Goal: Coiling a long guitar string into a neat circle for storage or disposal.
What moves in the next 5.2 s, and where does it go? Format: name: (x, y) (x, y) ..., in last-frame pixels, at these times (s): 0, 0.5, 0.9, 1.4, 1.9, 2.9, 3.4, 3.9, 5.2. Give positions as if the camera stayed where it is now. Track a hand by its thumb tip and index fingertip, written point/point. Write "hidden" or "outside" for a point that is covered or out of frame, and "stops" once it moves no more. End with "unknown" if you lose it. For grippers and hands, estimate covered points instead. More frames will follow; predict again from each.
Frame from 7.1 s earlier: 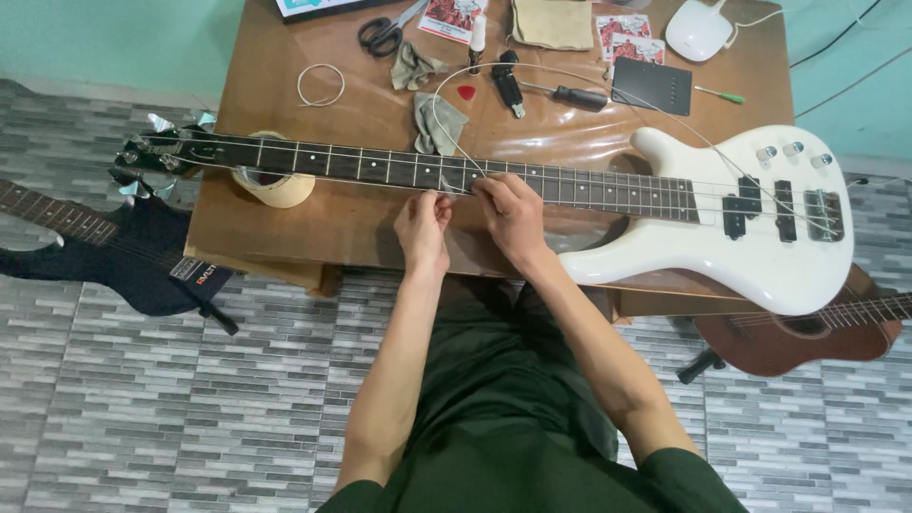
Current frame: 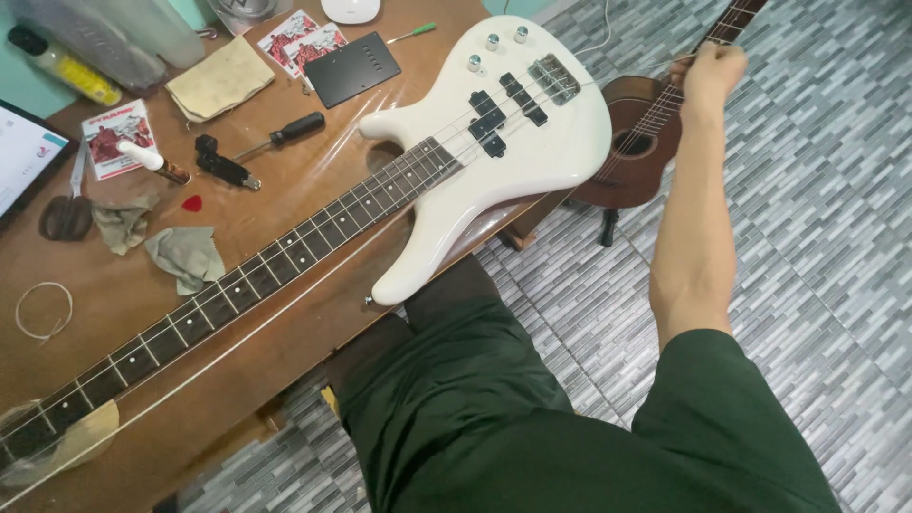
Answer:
long silver bass string: (363, 248) (453, 291) (312, 221) (317, 275) (321, 271) (411, 196) (645, 95) (615, 156) (641, 189)
right hand: (712, 48)/(704, 49) outside (817, 85)/(878, 80) (602, 87)/(595, 73) (587, 98)/(590, 89) (690, 65)/(697, 71) (779, 123)/(772, 104) (553, 204)/(563, 183) (654, 91)/(665, 99)

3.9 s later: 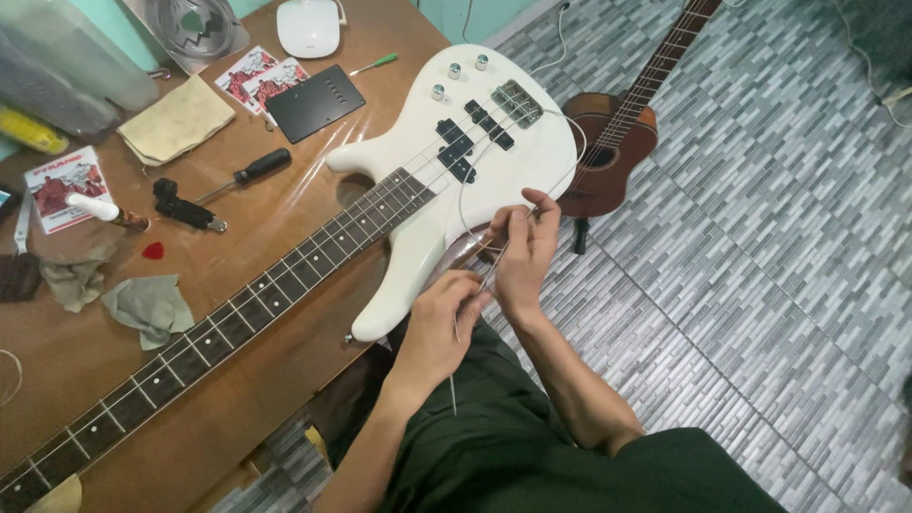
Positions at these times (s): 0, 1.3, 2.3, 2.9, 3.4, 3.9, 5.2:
long silver bass string: (577, 161) (605, 191) (580, 197) (590, 201) (582, 202) (572, 182) (550, 208)
left hand: (492, 295)/(484, 299) (478, 438)/(466, 452) (475, 419)/(473, 417) (441, 424)/(442, 422) (404, 424)/(407, 424) (435, 411)/(436, 405) (378, 487)/(383, 489)
right hand: (523, 211)/(531, 190) (608, 97)/(620, 104) (490, 85)/(490, 90) (543, 108)/(542, 104) (542, 102)/(550, 99) (602, 103)/(613, 118) (574, 50)/(565, 62)

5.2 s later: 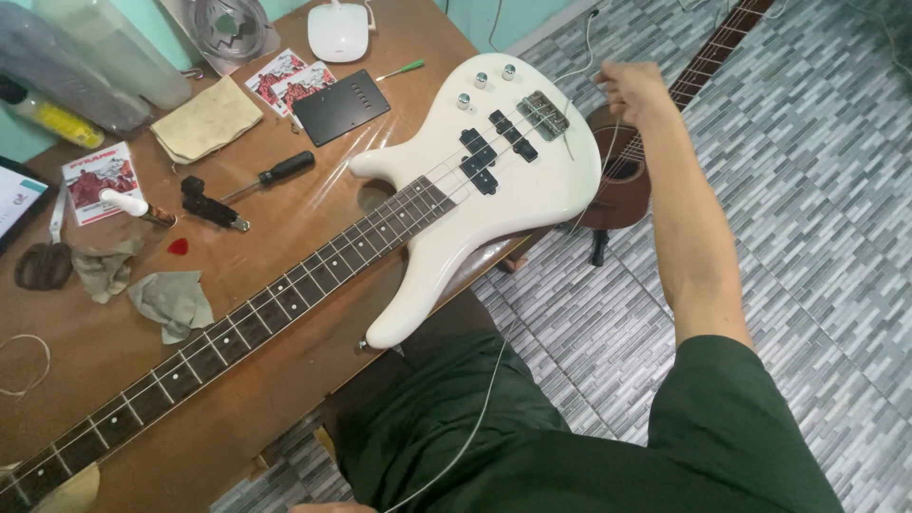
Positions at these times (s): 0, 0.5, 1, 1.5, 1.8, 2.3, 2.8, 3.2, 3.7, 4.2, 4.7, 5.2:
long silver bass string: (573, 228) (553, 242) (487, 320) (430, 418) outside (194, 459) (199, 408) (275, 429) (276, 416) (306, 404) (309, 375) (340, 415)
left hand: (384, 502)/(390, 503) (365, 490)/(371, 490) (372, 459)/(368, 443) (409, 458)/(399, 455) outside/(247, 511) outside outside (279, 475)/(211, 441) (269, 427)/(283, 424) (215, 372)/(268, 395) (280, 366)/(305, 379) (251, 410)/(321, 428)
right hand: (605, 67)/(596, 79) (706, 43)/(684, 48) (693, 175)/(661, 189) (460, 410)/(467, 422) (283, 501)/(339, 502) (349, 410)/(344, 423) (294, 384)/(272, 397) (306, 395)/(307, 409) (312, 403)/(307, 406) (336, 406)/(322, 405) (314, 372)/(340, 391) (335, 377)/(373, 384)

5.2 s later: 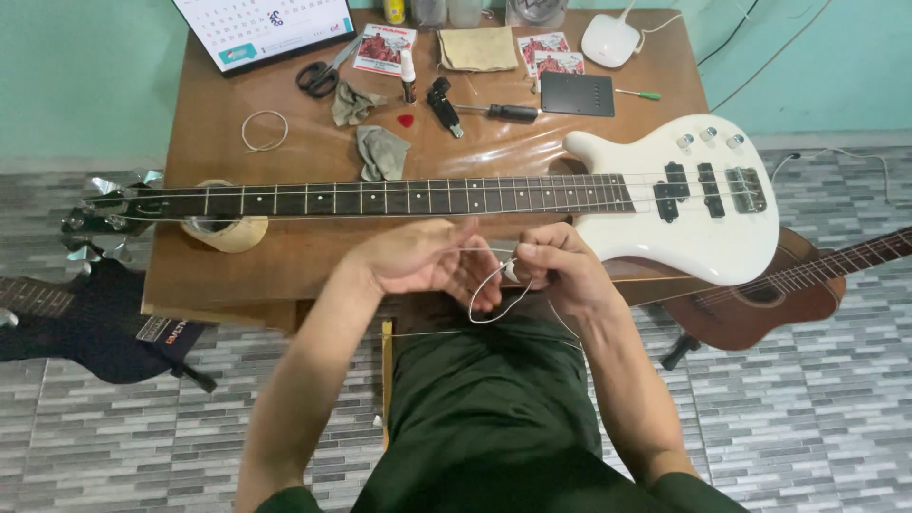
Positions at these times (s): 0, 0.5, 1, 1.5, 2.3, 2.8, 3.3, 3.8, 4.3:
long silver bass string: (502, 278) (500, 301) (492, 265) (495, 279) (492, 266) (487, 268) (487, 267) (489, 278) (485, 278)
left hand: (479, 220)/(498, 270) (501, 277)/(505, 325) (492, 256)/(486, 213) (467, 253)/(479, 275) (466, 232)/(488, 249) (463, 234)/(482, 253) (473, 239)/(489, 255) (483, 256)/(487, 275) (476, 260)/(483, 277)
right hand: (520, 248)/(539, 272) (529, 282)/(545, 299) (507, 258)/(509, 282) (521, 254)/(517, 280) (466, 331)/(523, 206) (500, 301)/(502, 235) (485, 283)/(503, 224) (484, 312)/(494, 249) (478, 314)/(490, 256)

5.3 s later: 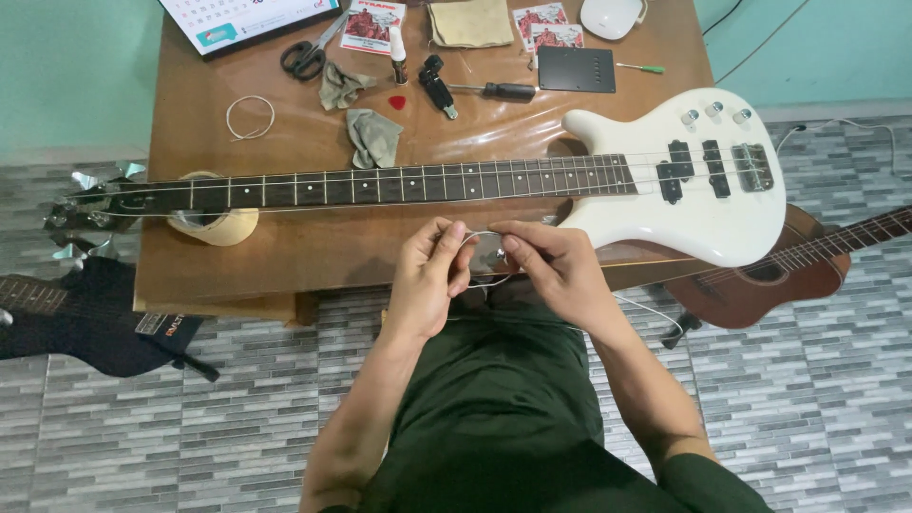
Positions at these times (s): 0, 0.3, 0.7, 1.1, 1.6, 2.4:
long silver bass string: (486, 261) (484, 263) (485, 266) (492, 262) (492, 271) (499, 244)
left hand: (456, 223)/(471, 240) (460, 229)/(473, 244) (464, 232)/(472, 245) (479, 236)/(485, 244) (447, 247)/(494, 264) (440, 235)/(453, 255)
right hand: (503, 242)/(485, 234) (512, 240)/(493, 243) (508, 252)/(496, 263) (516, 246)/(500, 256) (525, 261)/(509, 263) (549, 250)/(540, 257)

